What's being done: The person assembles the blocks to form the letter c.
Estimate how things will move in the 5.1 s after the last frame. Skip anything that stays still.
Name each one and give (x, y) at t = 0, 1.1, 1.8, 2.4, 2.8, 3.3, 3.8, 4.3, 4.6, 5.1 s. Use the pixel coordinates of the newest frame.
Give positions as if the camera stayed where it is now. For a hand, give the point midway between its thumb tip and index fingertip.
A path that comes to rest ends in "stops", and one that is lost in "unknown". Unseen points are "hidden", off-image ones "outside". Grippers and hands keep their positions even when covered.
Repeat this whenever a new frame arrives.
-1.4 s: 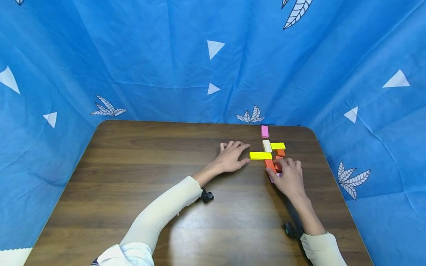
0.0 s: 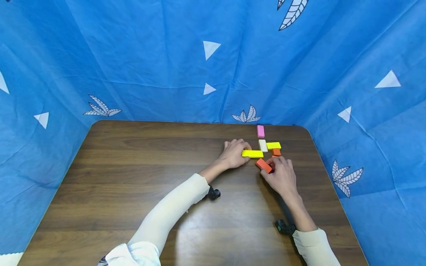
long yellow block: (253, 154) (215, 149) (191, 149) (176, 153) (173, 155) (174, 157) stops
orange rectangular block: (264, 166) (249, 159) (239, 155) (226, 152) (219, 151) (215, 148) (209, 146) (203, 144) (197, 144) (189, 143)
left hand: (250, 155) (213, 151) (188, 151) (173, 155) (171, 158) (172, 158) stops
right hand: (267, 168) (251, 161) (240, 156) (228, 154) (221, 153) (216, 149) (209, 145) (202, 143) (197, 142) (189, 142)

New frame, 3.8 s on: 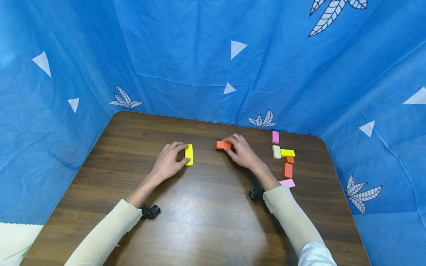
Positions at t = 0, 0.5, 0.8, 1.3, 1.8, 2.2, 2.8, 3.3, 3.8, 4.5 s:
orange rectangular block: (224, 146) (218, 143) (213, 143) (205, 141) (200, 141) stops
right hand: (223, 145) (217, 143) (213, 141) (204, 140) (199, 139) (199, 140) (198, 140) (202, 138) (238, 136) (280, 136)

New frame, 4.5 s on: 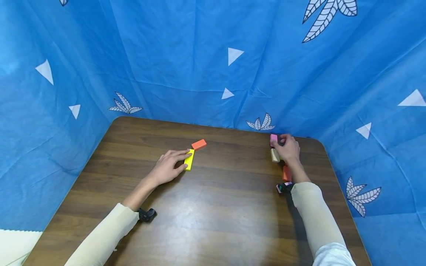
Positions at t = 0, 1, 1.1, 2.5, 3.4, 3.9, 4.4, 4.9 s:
bright pink block: (274, 140) (274, 140) (275, 139) (270, 140) (264, 141) (259, 142) (253, 142) (246, 142)
right hand: (278, 139) (278, 142) (278, 142) (275, 142) (269, 142) (263, 143) (257, 142) (249, 142)

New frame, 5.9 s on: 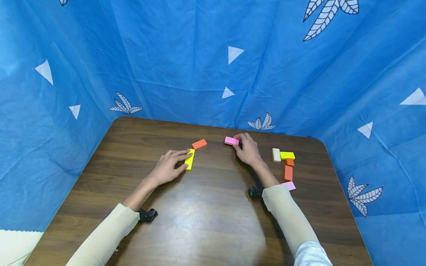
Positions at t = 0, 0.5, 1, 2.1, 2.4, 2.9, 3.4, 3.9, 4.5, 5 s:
bright pink block: (232, 141) (225, 142) (219, 141) (214, 141) stops
right hand: (234, 142) (228, 142) (222, 142) (216, 142) (215, 142) (217, 142) (243, 144) (269, 150) (278, 156) (275, 157)

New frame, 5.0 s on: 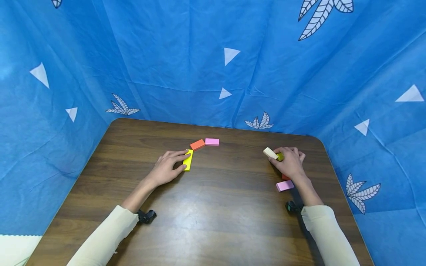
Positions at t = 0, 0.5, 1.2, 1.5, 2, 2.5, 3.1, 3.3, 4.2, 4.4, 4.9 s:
cream block: (270, 154) (270, 153) (264, 152) (262, 151) (255, 149) (248, 148) (243, 146) (240, 146) (232, 145) (230, 145) (227, 145)
right hand: (274, 156) (273, 155) (268, 154) (264, 153) (258, 151) (251, 150) (245, 148) (243, 148) (234, 147) (231, 146) (228, 147)

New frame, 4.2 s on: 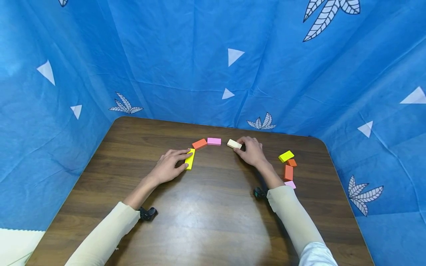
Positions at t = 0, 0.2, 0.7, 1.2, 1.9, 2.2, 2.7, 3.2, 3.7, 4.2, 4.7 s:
short yellow block: (286, 156) (286, 156) (286, 156) (286, 156) (286, 156) (286, 156) (286, 156) (286, 157) (284, 158) (281, 155) (276, 157)
right hand: (236, 147) (234, 146) (231, 146) (230, 146) (230, 145) (236, 146) (274, 151) (290, 157) (288, 158) (285, 156) (280, 159)

